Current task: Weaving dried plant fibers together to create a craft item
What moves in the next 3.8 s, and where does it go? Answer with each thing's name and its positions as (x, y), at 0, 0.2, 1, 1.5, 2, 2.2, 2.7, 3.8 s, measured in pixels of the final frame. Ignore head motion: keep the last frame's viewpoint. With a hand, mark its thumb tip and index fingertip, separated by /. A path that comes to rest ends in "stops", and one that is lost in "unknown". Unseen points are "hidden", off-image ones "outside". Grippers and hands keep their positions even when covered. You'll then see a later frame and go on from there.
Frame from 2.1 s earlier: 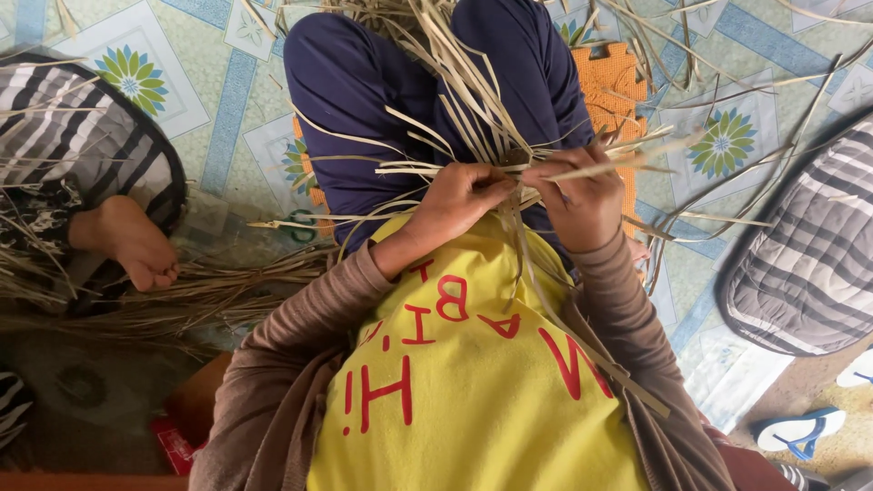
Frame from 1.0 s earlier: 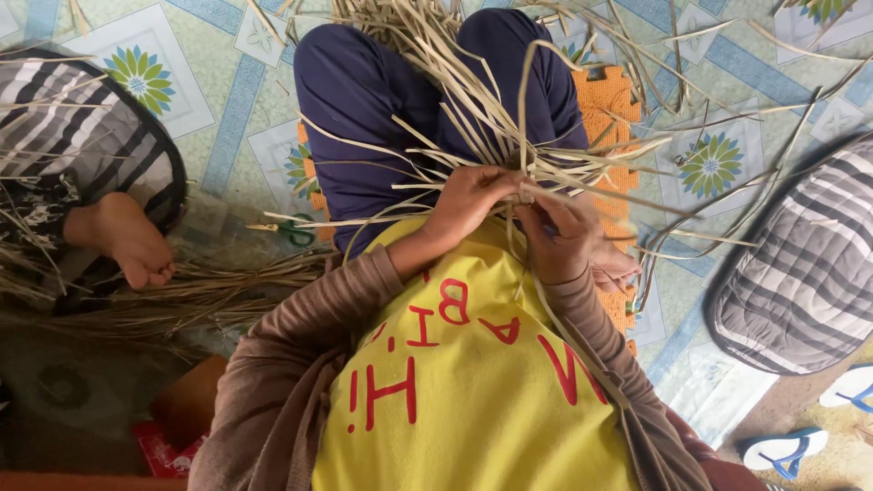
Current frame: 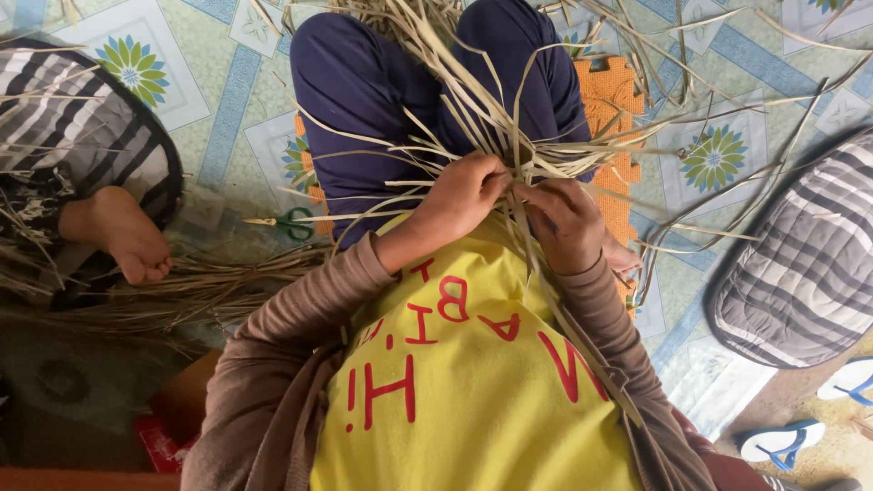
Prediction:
left hand: (504, 178)/(506, 182) (510, 177)/(514, 180) (519, 184)/(523, 180) (531, 178)/(523, 182) (512, 177)/(513, 172) (518, 179)/(514, 167) (529, 183)/(525, 181) (524, 178)/(509, 179)
right hand: (528, 192)/(516, 184) (528, 194)/(517, 192) (525, 170)/(542, 164) (530, 223)/(525, 220) (515, 185)/(523, 160) (511, 184)/(525, 169) (541, 185)/(538, 166) (532, 187)/(533, 166)

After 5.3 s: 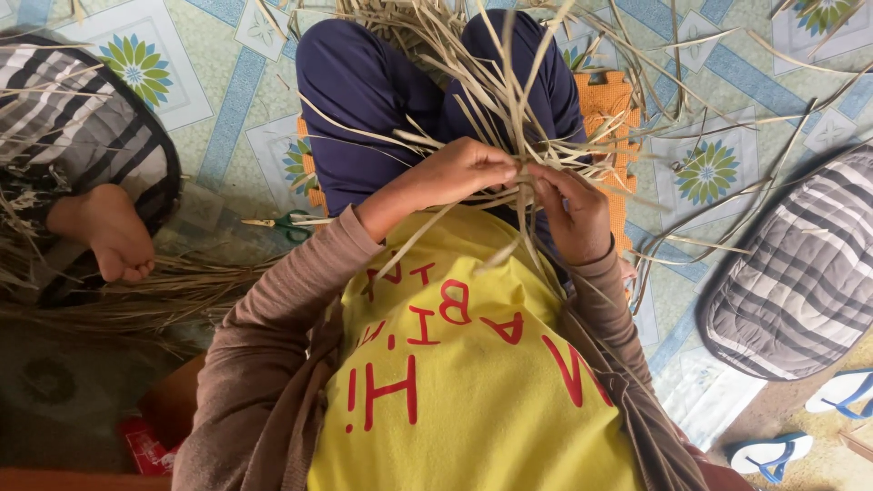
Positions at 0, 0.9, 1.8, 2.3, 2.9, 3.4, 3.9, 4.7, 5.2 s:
partly woven dried fiber craft piece: (525, 173) (528, 172) (532, 183) (528, 173) (529, 178) (531, 165) (542, 161) (539, 157) (535, 145)
left hand: (508, 169)/(523, 169) (507, 195)/(504, 172) (524, 195)/(519, 196) (516, 179)/(522, 187) (518, 193)/(523, 194) (524, 177)/(522, 177) (538, 155)/(536, 155) (525, 140)/(531, 144) (497, 204)/(501, 211)
right hand: (542, 180)/(532, 160) (530, 215)/(511, 219) (525, 216)/(538, 218) (542, 201)/(544, 212) (568, 217)/(566, 211) (778, 194)/(801, 170) (539, 211)/(586, 105) (528, 197)/(570, 104) (520, 181)/(538, 137)

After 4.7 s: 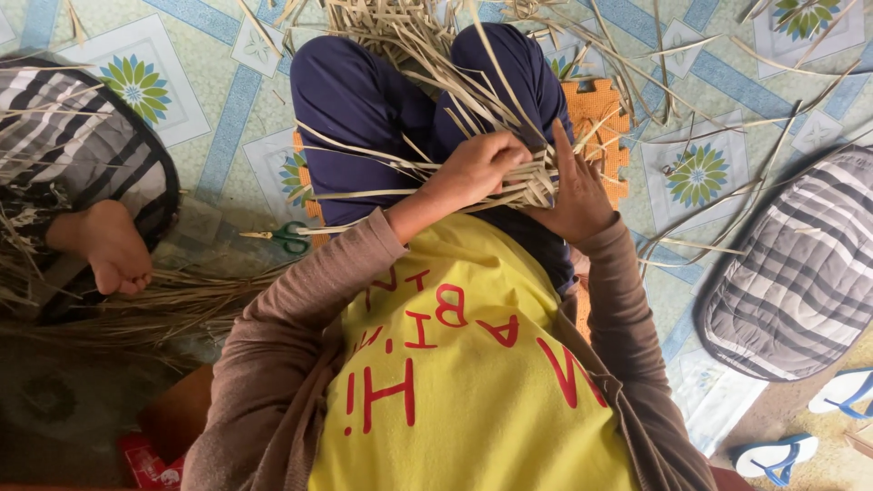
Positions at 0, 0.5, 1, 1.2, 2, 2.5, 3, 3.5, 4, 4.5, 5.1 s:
partly woven dried fiber craft piece: (533, 170) (529, 158) (488, 175) (478, 174) (506, 177) (500, 180) (492, 197) (518, 186) (528, 189) (515, 194) (513, 193)
left hand: (518, 155)/(525, 158) (493, 217)/(497, 225) (491, 154)/(485, 115) (468, 111)/(469, 89) (454, 199)/(453, 220) (487, 198)/(464, 171) (475, 219)/(463, 204) (500, 198)/(495, 194) (505, 203)/(507, 191) (505, 173)/(505, 173) (498, 191)/(481, 183)
right hand: (524, 209)/(561, 119) (516, 193)/(531, 151) (516, 175)/(505, 147) (519, 178)/(499, 150) (560, 171)/(538, 138) (535, 200)/(512, 177) (527, 232)/(508, 214) (523, 232)/(542, 187) (494, 224)/(548, 162) (490, 219)/(535, 190) (495, 216)/(532, 189)

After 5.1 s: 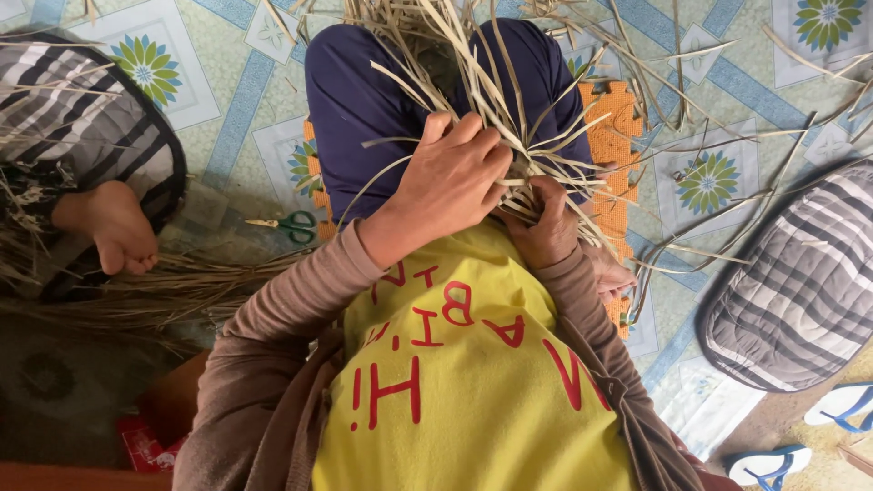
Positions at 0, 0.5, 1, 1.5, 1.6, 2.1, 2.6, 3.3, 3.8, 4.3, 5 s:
left hand: (504, 180)/(488, 171) (490, 183)/(472, 181) (496, 201)/(488, 199) (494, 127)/(507, 114) (509, 145)/(500, 147) (506, 164)/(493, 157) (497, 185)/(491, 192) (507, 182)/(505, 175) stops
right hand: (499, 207)/(538, 181) (495, 196)/(540, 166) (496, 198)/(542, 166) (497, 202)/(539, 169) (489, 195)/(538, 165) (490, 197)/(538, 166) (494, 191)/(523, 154) (497, 196)/(529, 151) (511, 190)/(510, 185) (538, 182)/(516, 181) (584, 147)/(561, 167)

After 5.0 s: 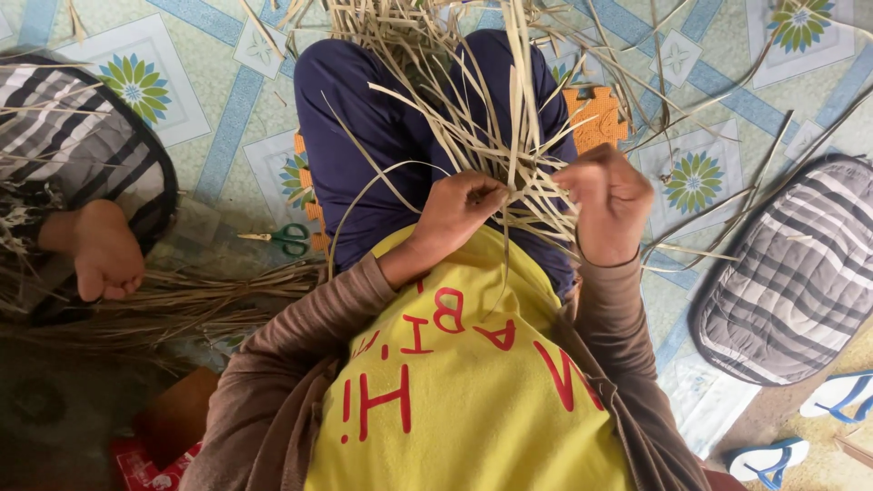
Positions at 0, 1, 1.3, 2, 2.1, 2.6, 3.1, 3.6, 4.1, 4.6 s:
left hand: (502, 189)/(504, 186) (511, 194)/(508, 192) (507, 196)/(507, 199) (513, 192)/(509, 202) (516, 186)/(511, 196) (515, 189)/(517, 191) (521, 196)/(516, 204) (529, 184)/(517, 204) (521, 195)/(515, 203) (502, 213)/(519, 177)
right hand: (578, 159)/(556, 179) (523, 209)/(530, 204) (512, 217)/(520, 221) (645, 168)/(617, 120) (610, 197)/(572, 172) (539, 204)/(533, 202) (543, 201)/(543, 212) (488, 224)/(510, 194) (513, 216)/(537, 204) (507, 205)/(521, 184)

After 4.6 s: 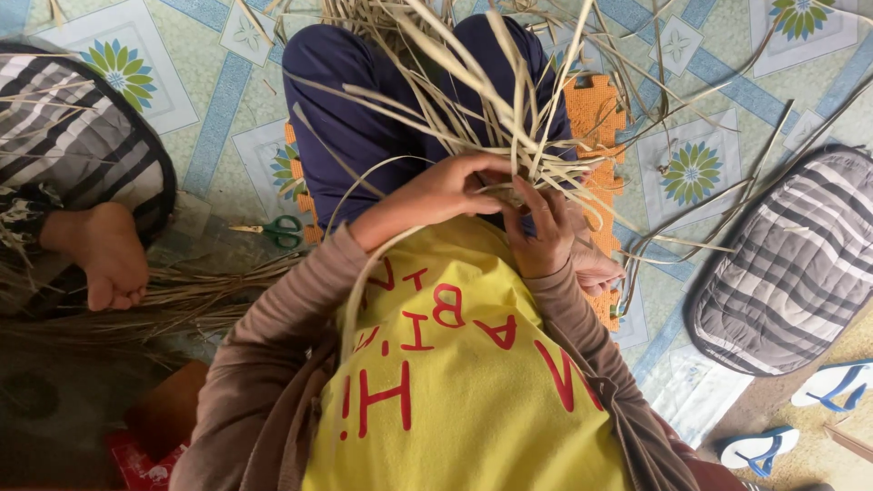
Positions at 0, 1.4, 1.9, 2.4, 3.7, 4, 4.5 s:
left hand: (499, 207)/(516, 170) (508, 192)/(503, 201) (511, 191)/(517, 185) (514, 192)/(523, 183) (515, 188)/(521, 186) (520, 196)/(528, 192) (513, 196)/(517, 195)
right hand: (503, 199)/(518, 177) (516, 162)/(525, 162) (538, 190)/(524, 182) (536, 178)/(533, 173) (541, 196)/(525, 197) (543, 182)/(542, 173) (533, 211)/(521, 206)

